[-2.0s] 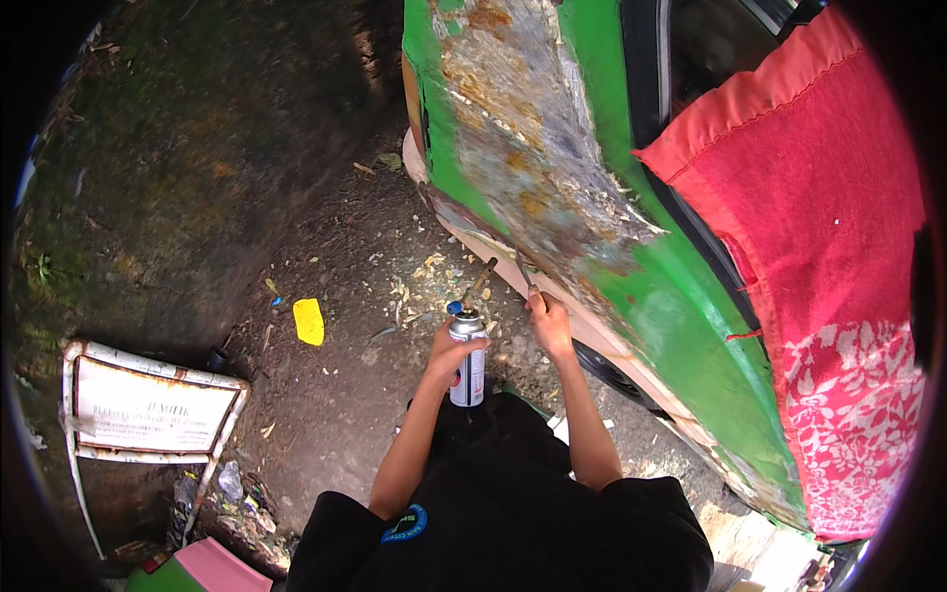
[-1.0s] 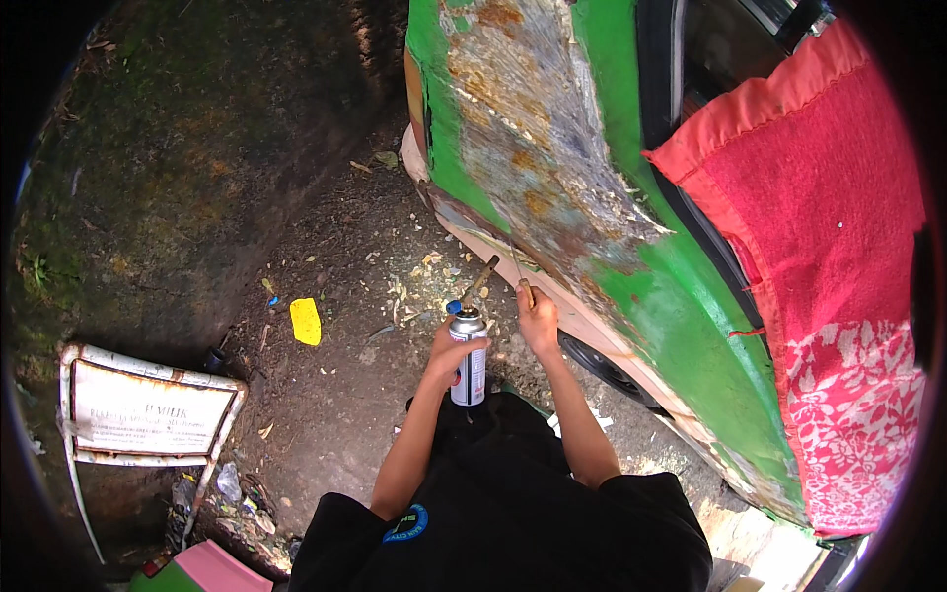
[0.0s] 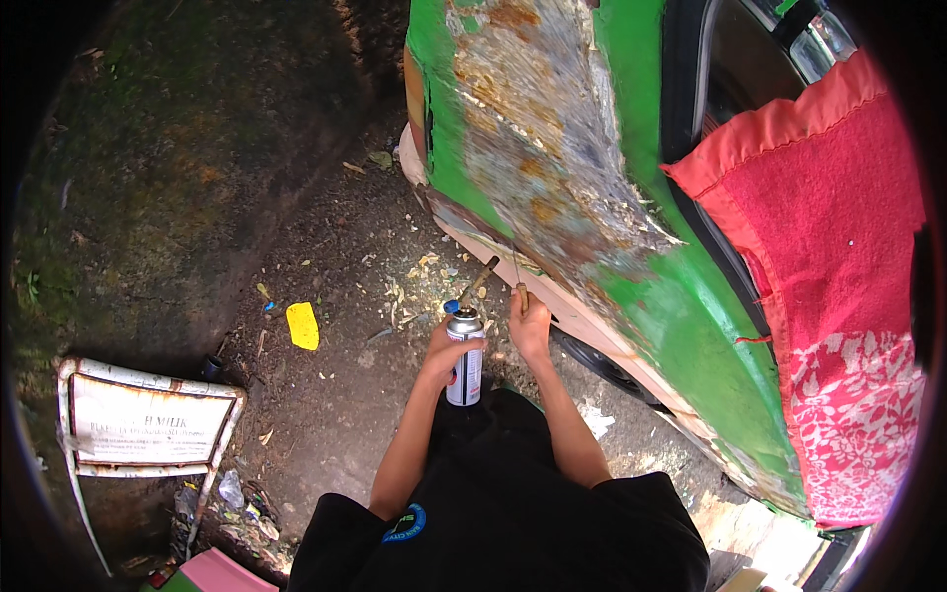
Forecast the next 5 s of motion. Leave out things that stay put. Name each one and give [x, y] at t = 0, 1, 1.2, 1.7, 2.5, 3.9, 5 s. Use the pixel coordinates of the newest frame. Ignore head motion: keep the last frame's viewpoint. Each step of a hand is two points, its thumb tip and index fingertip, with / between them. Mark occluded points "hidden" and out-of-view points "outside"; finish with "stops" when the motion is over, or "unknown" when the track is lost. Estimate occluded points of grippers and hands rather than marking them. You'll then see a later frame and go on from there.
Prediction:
right hand: [516, 292]/[517, 302] [517, 289]/[520, 299] [519, 292]/[522, 298] [518, 287]/[520, 296] [524, 290]/[528, 299] [530, 302]/[529, 322] [519, 291]/[527, 298]

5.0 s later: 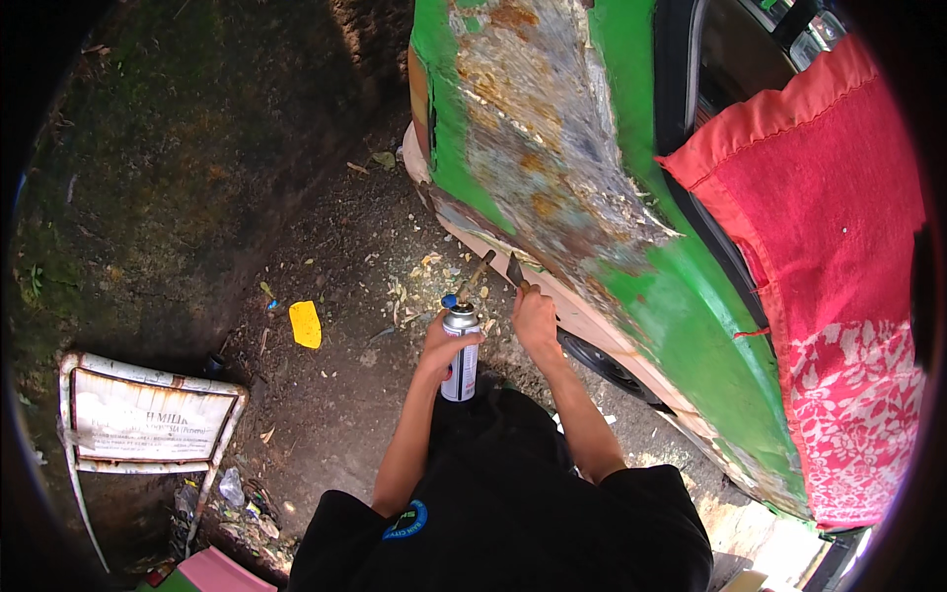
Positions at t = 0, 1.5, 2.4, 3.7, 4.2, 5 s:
metal scraper with wooden handle: [521, 283] [499, 256] [523, 288] [518, 272] [502, 252] [500, 262]
left hand: [483, 337]/[469, 318] [477, 348]/[463, 326] [481, 341]/[470, 322] [472, 340]/[458, 318] [471, 339]/[457, 317] [464, 339]/[450, 317]
right hand: [520, 288]/[528, 295] [501, 265]/[510, 268] [526, 298]/[533, 300] [518, 279]/[526, 283] [503, 264]/[509, 265] [501, 272]/[510, 273]

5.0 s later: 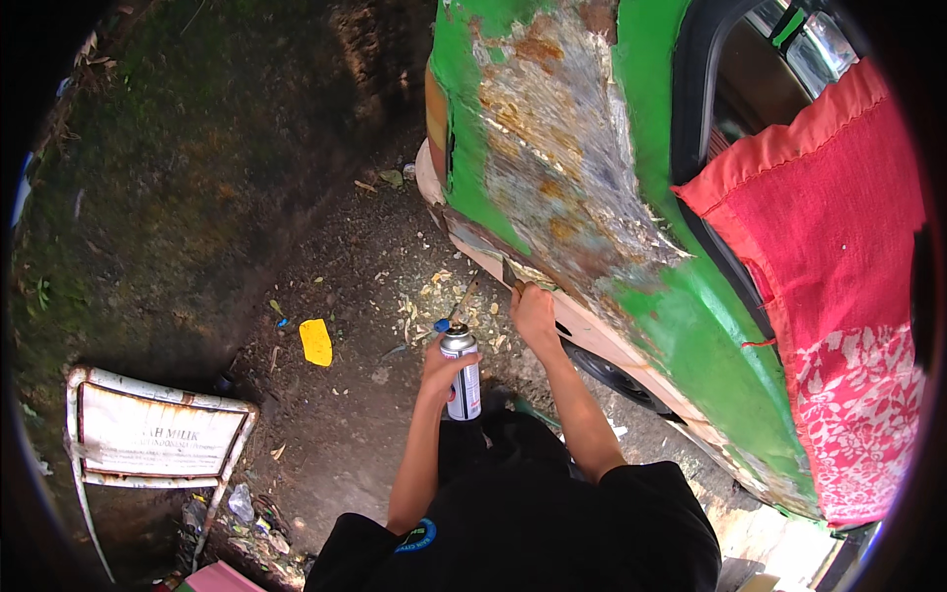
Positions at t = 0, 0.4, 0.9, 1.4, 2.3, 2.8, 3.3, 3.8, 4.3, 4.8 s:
right hand: [514, 291]/[523, 292] [517, 292]/[525, 295] [509, 291]/[512, 290] [505, 292]/[509, 290] [523, 301]/[532, 301] [519, 296]/[529, 299] [518, 294]/[527, 300] [499, 289]/[504, 285] [522, 292]/[531, 290] [524, 298]/[526, 293]

